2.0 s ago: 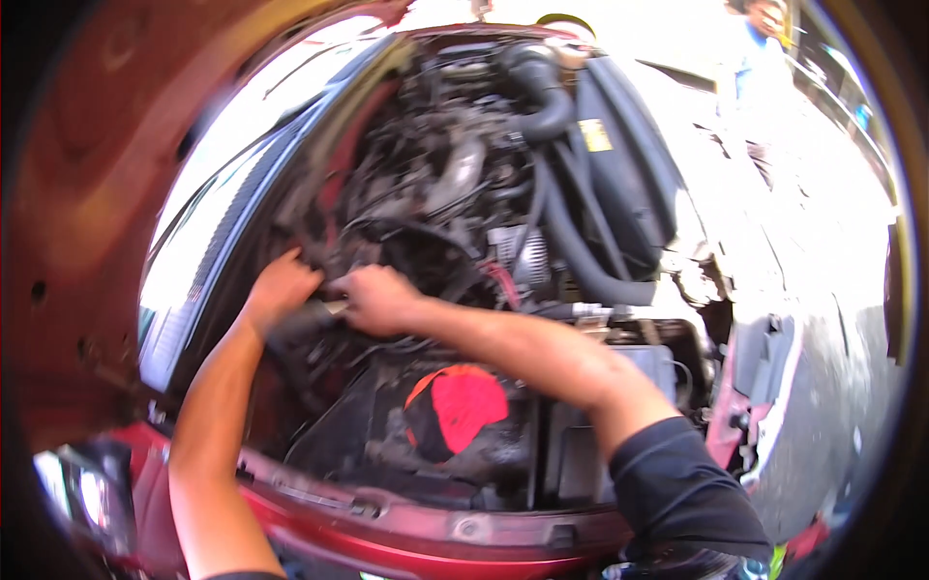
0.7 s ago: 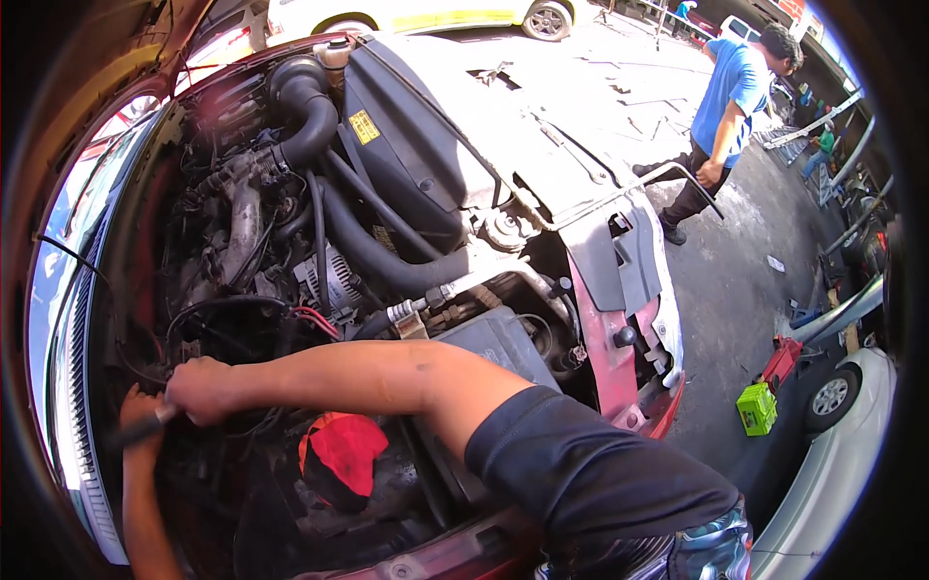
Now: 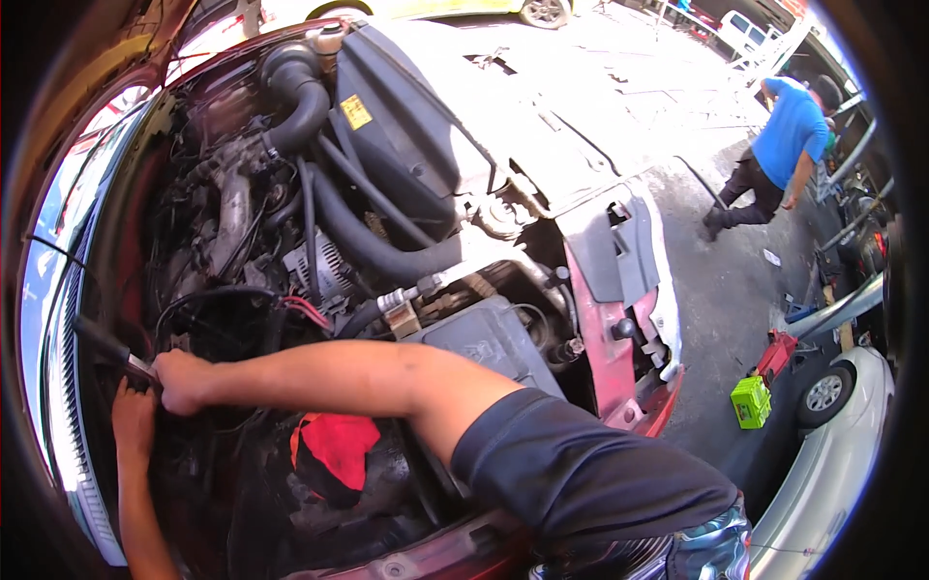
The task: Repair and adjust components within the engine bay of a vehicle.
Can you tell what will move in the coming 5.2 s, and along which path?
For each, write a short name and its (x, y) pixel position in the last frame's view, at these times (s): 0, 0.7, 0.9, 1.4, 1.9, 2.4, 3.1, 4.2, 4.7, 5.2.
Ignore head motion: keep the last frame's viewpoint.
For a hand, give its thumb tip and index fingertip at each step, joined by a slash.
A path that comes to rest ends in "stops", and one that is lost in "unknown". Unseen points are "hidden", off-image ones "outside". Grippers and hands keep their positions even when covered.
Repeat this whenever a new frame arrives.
ratchet wrench with blue-black handle: (128, 360) (166, 312) (221, 332) (386, 466) (384, 463) (382, 461) (284, 426) (242, 350) (309, 417) (303, 454)
metal extension bar with socket: hidden (177, 398) (239, 427) (310, 452) (317, 444) (305, 454) hidden hidden (258, 260) (214, 340)
left hand: (149, 399)/(149, 400) (150, 401)/(153, 396) (147, 402)/(148, 401) (156, 399)/(153, 397) (163, 390)/(152, 387) (179, 412)/(178, 417) (268, 380)/(298, 406) (247, 343)/(272, 390) (331, 436)/(327, 427) (268, 454)/(264, 446)
right hand: (180, 402)/(170, 395) (204, 385)/(196, 388) (265, 407)/(257, 408) (359, 444)/(349, 442) (376, 423)/(354, 434) (352, 431)/(328, 441) (276, 375)/(234, 351) (263, 329)/(266, 328) (246, 290)/(268, 275) (228, 314)/(244, 326)

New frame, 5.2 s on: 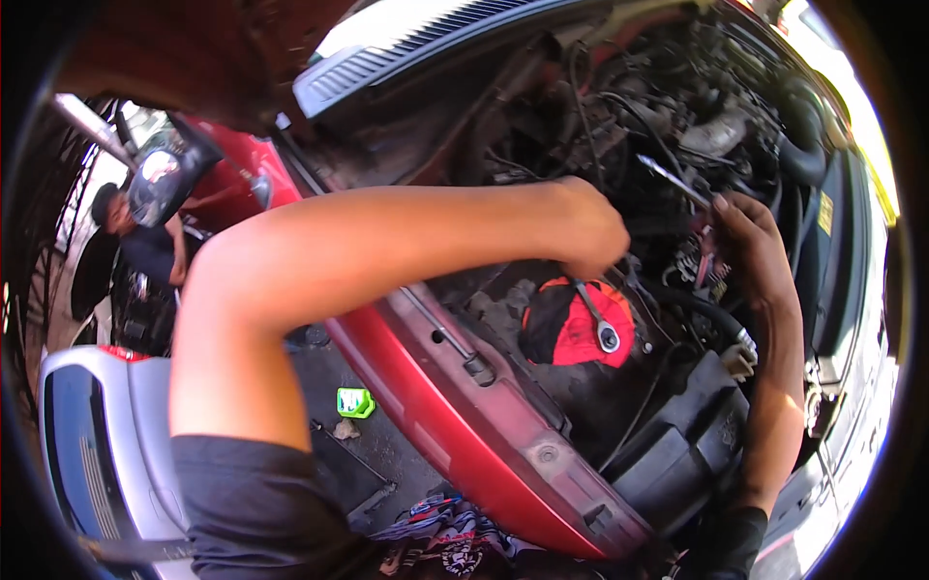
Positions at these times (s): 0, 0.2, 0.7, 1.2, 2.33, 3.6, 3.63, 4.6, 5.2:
metal extension bar with socket: (679, 183) (624, 134) (577, 111) (570, 113) (557, 121) (549, 118) (550, 119) (598, 150) (592, 165)
left hand: (576, 265)/(573, 255) (510, 236)/(509, 216) (557, 223)/(557, 211) (502, 292)/(498, 266) (514, 272)/(509, 238) (516, 270)/(506, 237) (515, 271)/(506, 237) (509, 105)/(509, 98) (501, 104)/(497, 91)
right hand: (715, 196)/(705, 213) (661, 169)/(648, 143) (582, 122)/(592, 121) (582, 114)/(593, 118) (574, 126)/(582, 157) (565, 131)/(580, 149) (563, 133)/(583, 147) (569, 241)/(575, 227) (555, 309)/(567, 282)

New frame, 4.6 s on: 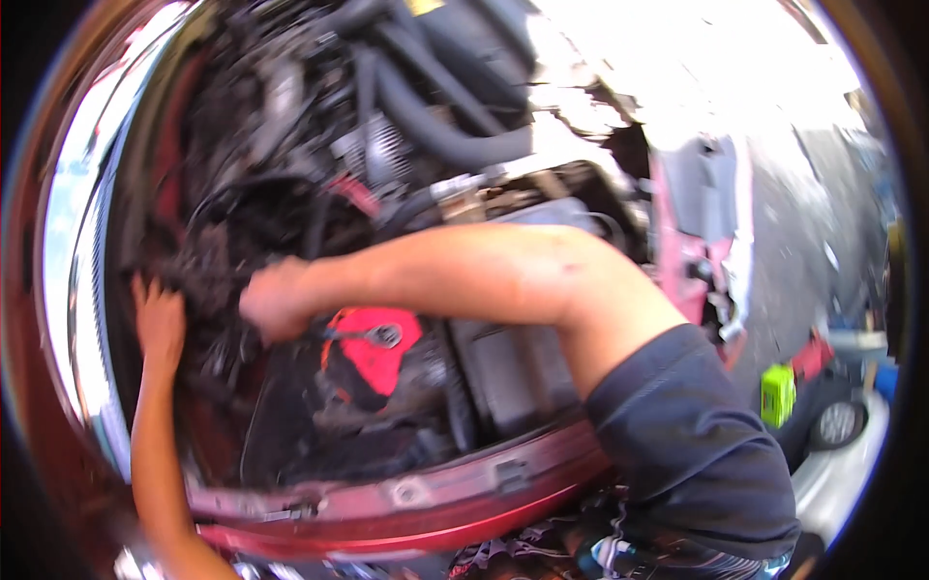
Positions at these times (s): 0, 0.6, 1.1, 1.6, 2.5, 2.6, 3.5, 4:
metal extension bar with socket: (215, 275) (235, 275) hidden hidden (244, 274) (229, 276) (316, 298) (311, 302)
left hand: (177, 309)/(174, 302) (178, 310)/(169, 305) (182, 301)/(170, 296) (188, 283)/(179, 277) (181, 324)/(177, 316) (183, 321)/(178, 314) (321, 409)/(316, 403) (278, 381)/(278, 370)
right hand: (279, 341)/(276, 321) (349, 363)/(336, 335) (344, 347)/(334, 321) (340, 348)/(329, 319) (349, 342)/(336, 322) (350, 338)/(340, 316) (330, 296)/(339, 275) (332, 296)/(333, 276)

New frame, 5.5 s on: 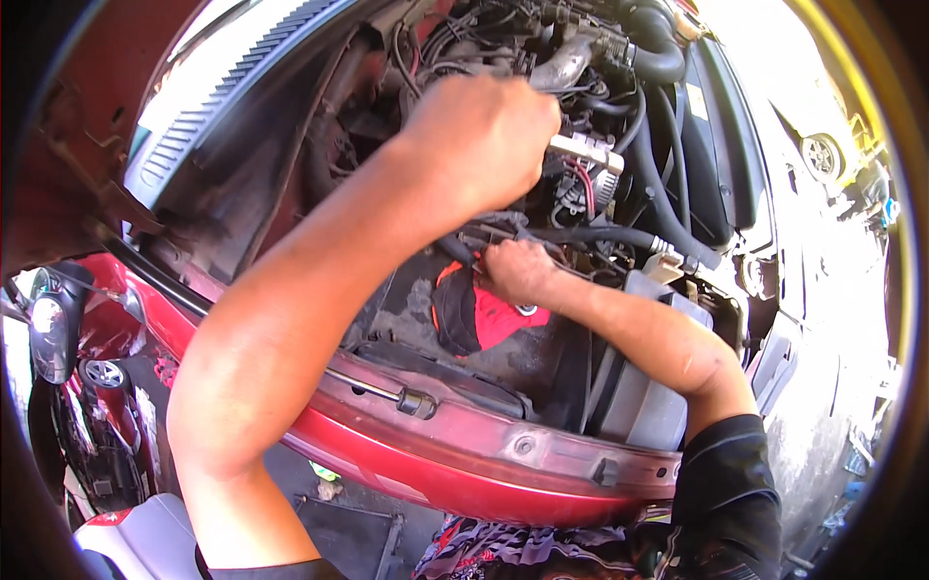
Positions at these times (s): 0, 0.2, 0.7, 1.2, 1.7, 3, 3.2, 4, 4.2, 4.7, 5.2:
ratchet wrench with blue-black handle: (483, 271) (483, 270) (480, 216) (550, 112) (520, 171) (561, 136) (565, 112) (499, 117) (469, 117) (471, 99) (486, 75)
metal extension bar with socket: (559, 144) (552, 176) (485, 156) (515, 77) (546, 154) (519, 103) (505, 63) (457, 51) stops
left hand: (515, 145)/(514, 139) (524, 181)/(517, 176) (468, 166)/(459, 158) (496, 130)/(480, 116) (544, 176)/(529, 168) (484, 121)/(499, 81) (461, 38)/outside outside (454, 18)/outside (436, 24)/(427, 8) (427, 36)/(418, 19)
right hand: (481, 283)/(500, 270) (483, 284)/(493, 268) (472, 223)/(468, 220) (547, 118)/(558, 91) (578, 104)/(540, 113) (586, 83)/(541, 112) (564, 60)/(557, 81) (486, 44)/(490, 57) (478, 41)/(477, 55) (483, 33)/(477, 49) (493, 37)/(475, 48)

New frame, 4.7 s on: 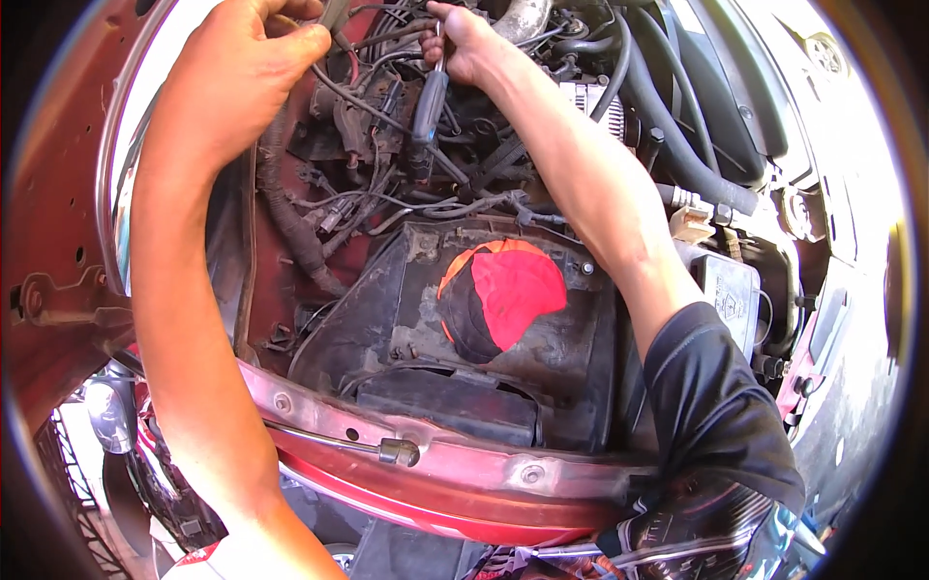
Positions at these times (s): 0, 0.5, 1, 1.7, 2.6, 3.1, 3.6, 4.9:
ratchet wrench with blue-black handle: (436, 80) (443, 49) (437, 74) (440, 8) (439, 16) (448, 81) (436, 35) (447, 67)
left hand: (315, 35)/(310, 20) (312, 52)/(308, 34) (443, 110)/(421, 67) outside (243, 132)/(212, 84) (267, 173)/(220, 81) stops
right hand: (419, 9)/(419, 27) (432, 9)/(418, 27) (446, 20)/(424, 38) (432, 60)/(438, 58) (435, 52)/(438, 37) (436, 52)/(416, 34) (426, 51)/(426, 36) (430, 54)/(429, 38)

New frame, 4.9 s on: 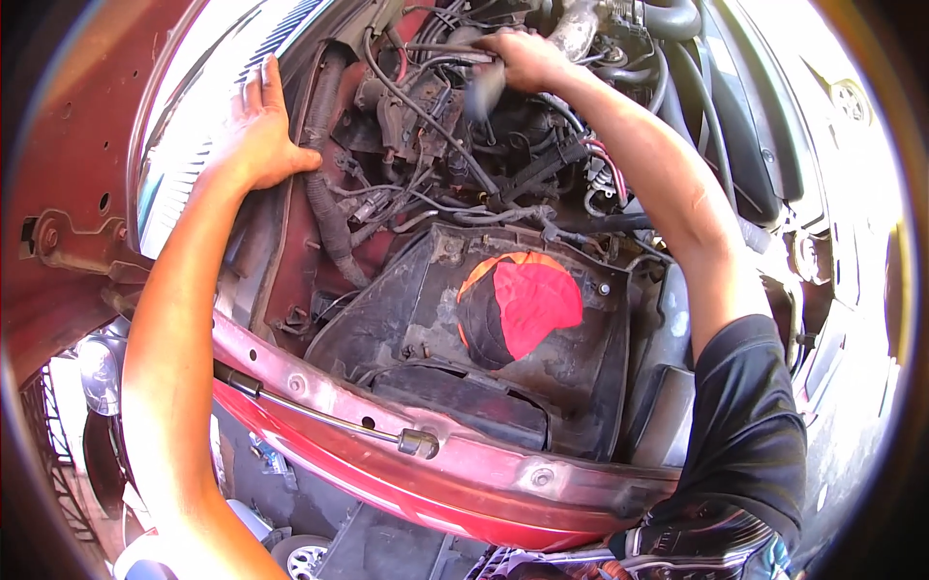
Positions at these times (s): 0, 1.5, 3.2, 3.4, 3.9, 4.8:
ratchet wrench with blue-black handle: (491, 78) (484, 89) (515, 22) (517, 15) (508, 20) (520, 20)

